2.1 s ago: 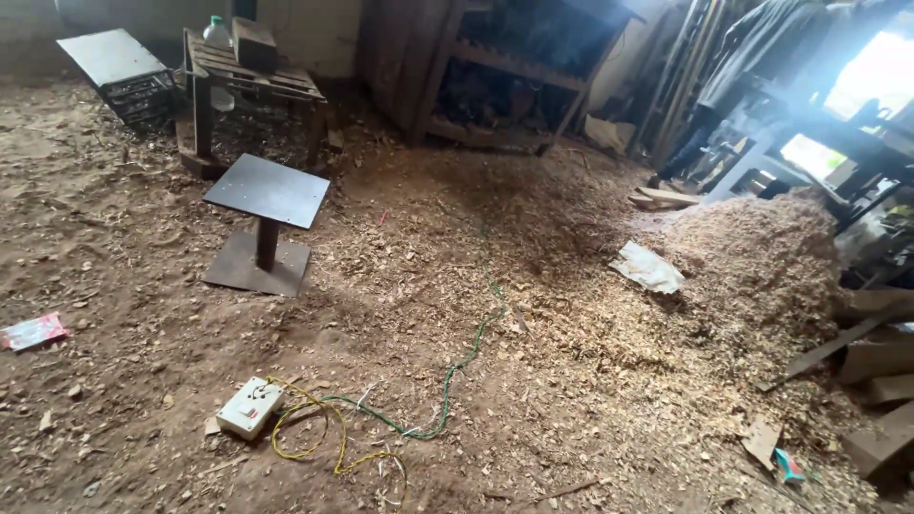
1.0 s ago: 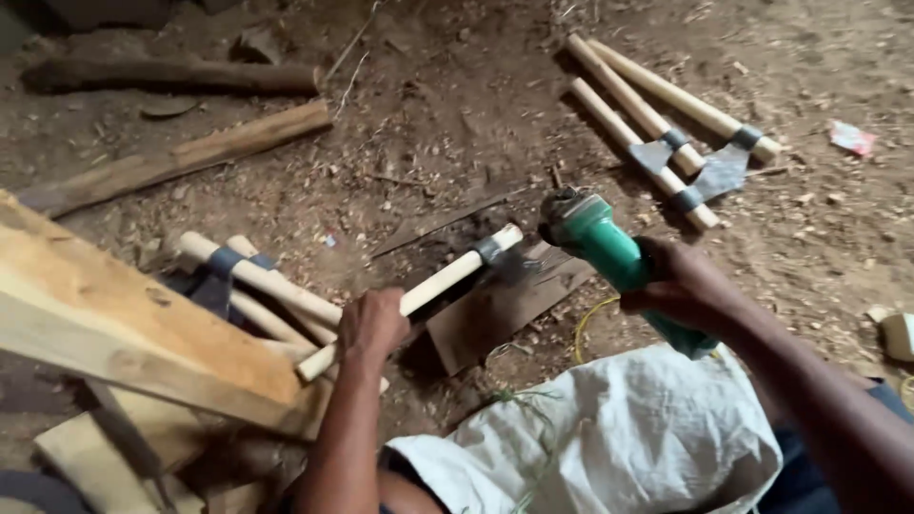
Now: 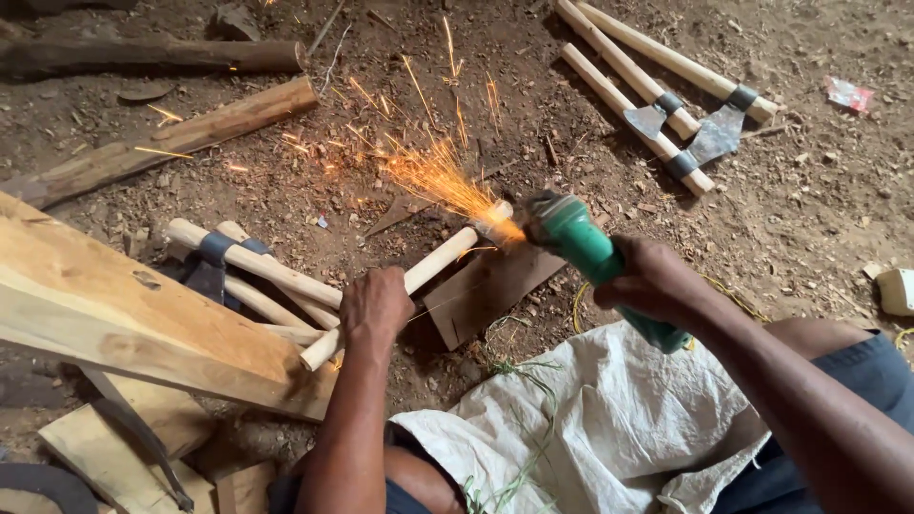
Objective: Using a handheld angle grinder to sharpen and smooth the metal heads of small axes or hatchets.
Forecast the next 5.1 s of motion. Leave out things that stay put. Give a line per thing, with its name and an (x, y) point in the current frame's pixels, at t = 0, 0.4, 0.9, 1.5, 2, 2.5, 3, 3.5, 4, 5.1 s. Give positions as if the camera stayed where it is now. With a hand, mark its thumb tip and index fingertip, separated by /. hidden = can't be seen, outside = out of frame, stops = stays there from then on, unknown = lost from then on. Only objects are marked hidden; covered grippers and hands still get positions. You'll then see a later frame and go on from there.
green angle grinder: (593, 257) (578, 268) (604, 256) (595, 264) (605, 255) (580, 277) (582, 273) (602, 261) (658, 227) (586, 265)
wooden-handled hatchet: (421, 276) (424, 274) (424, 276) (420, 275) (420, 277) (421, 272) (420, 278) (419, 280) (452, 299) (533, 367)
left hand: (388, 290)/(392, 294) (388, 293)/(393, 299) (392, 294)/(397, 293) (382, 297)/(388, 295) (390, 296)/(390, 288) (382, 293)/(389, 295) (389, 300)/(391, 297) (376, 302)/(385, 304) (458, 342)/(453, 336) (547, 397)/(541, 394)
right hand: (602, 300)/(600, 267) (587, 313)/(587, 279) (612, 295)/(610, 266) (607, 310)/(606, 276) (612, 293)/(611, 262) (590, 319)/(584, 270) (595, 317)/(594, 282) (613, 306)/(611, 272) (656, 270)/(666, 220) (606, 309)/(591, 252)

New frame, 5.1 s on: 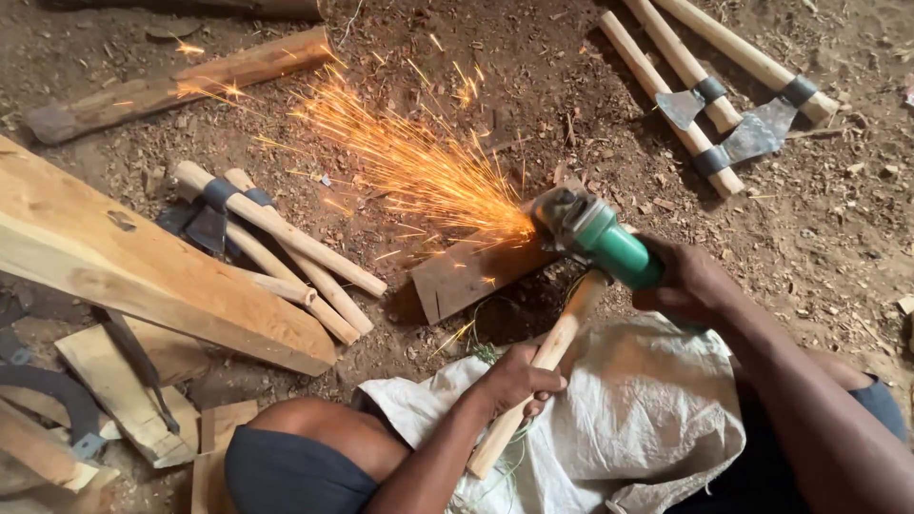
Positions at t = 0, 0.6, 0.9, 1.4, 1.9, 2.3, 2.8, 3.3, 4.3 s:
green angle grinder: (620, 254) (608, 267) (614, 254) (608, 252) (614, 244) (622, 245) (648, 238) (687, 223) (594, 273)
wooden-handled hatchet: (550, 353) (553, 356) (552, 356) (553, 348) (555, 349) (558, 351) (552, 346) (434, 235) (427, 256)
left hand: (561, 384)/(555, 380) (560, 391)/(554, 383) (557, 389)/(554, 381) (558, 379)/(559, 371) (554, 378)/(556, 363) (555, 382)/(555, 373) (541, 379)/(537, 362) (409, 271)/(395, 253) (399, 273)/(408, 275)
right hand: (636, 302)/(627, 241) (630, 313)/(614, 261) (631, 301)/(620, 252) (632, 301)/(624, 240) (628, 295)/(621, 244) (634, 290)/(629, 245) (642, 280)/(652, 245) (686, 278)/(700, 224) (602, 320)/(601, 267)

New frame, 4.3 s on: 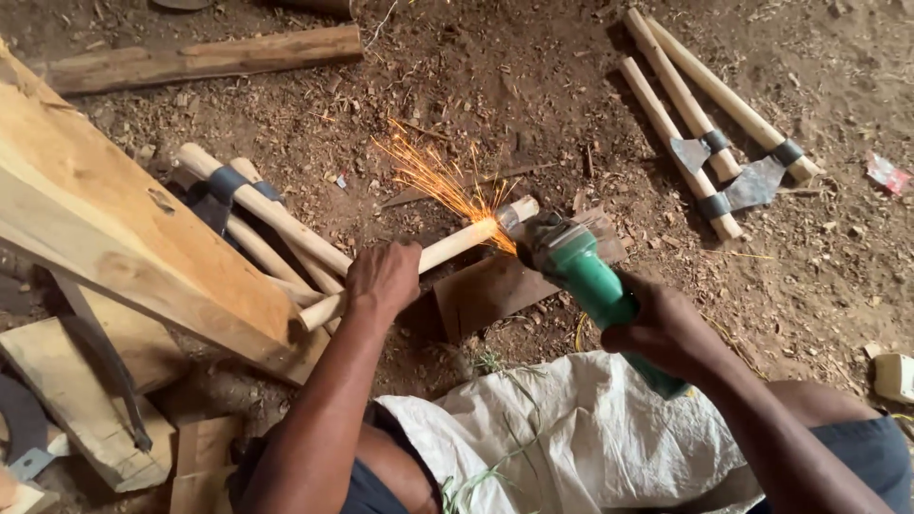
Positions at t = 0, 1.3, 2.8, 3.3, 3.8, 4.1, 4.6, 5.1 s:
green angle grinder: (597, 290) (638, 285) (845, 255) (831, 256) (814, 232) (768, 248) (707, 253) (651, 258)
wooden-handled hatchet: (436, 254) (444, 260) hidden hidden (252, 278) stops
wooden-handled hatchet: (685, 100) (685, 100) (685, 100) (680, 76) (486, 220) (452, 236) (444, 252) (447, 239)
left hand: (388, 267)/(396, 270) (396, 275)/(405, 271) (622, 170)/(612, 169) (623, 118)/(624, 122) (483, 236)/(476, 246) (428, 254)/(410, 241) (436, 260)/(423, 257) (451, 238)/(427, 246)
right hand: (604, 338)/(603, 284) (642, 335)/(649, 277) (802, 278)/(814, 264) (796, 273)/(806, 265) (771, 263)/(796, 235) (730, 281)/(746, 263) (652, 267)/(655, 256) (642, 308)/(669, 244)

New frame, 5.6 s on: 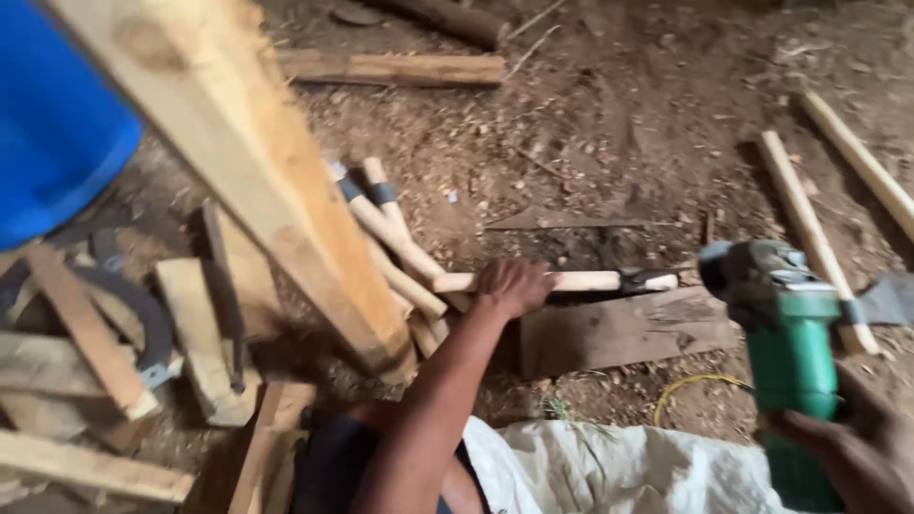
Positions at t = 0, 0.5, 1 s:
green angle grinder: (790, 364) (792, 353) (787, 341)
left hand: (554, 278)/(538, 267) (547, 288)/(532, 282) (568, 288)/(528, 292)
right hand: (772, 414)/(786, 372) (774, 402)/(803, 344) (759, 382)/(806, 325)

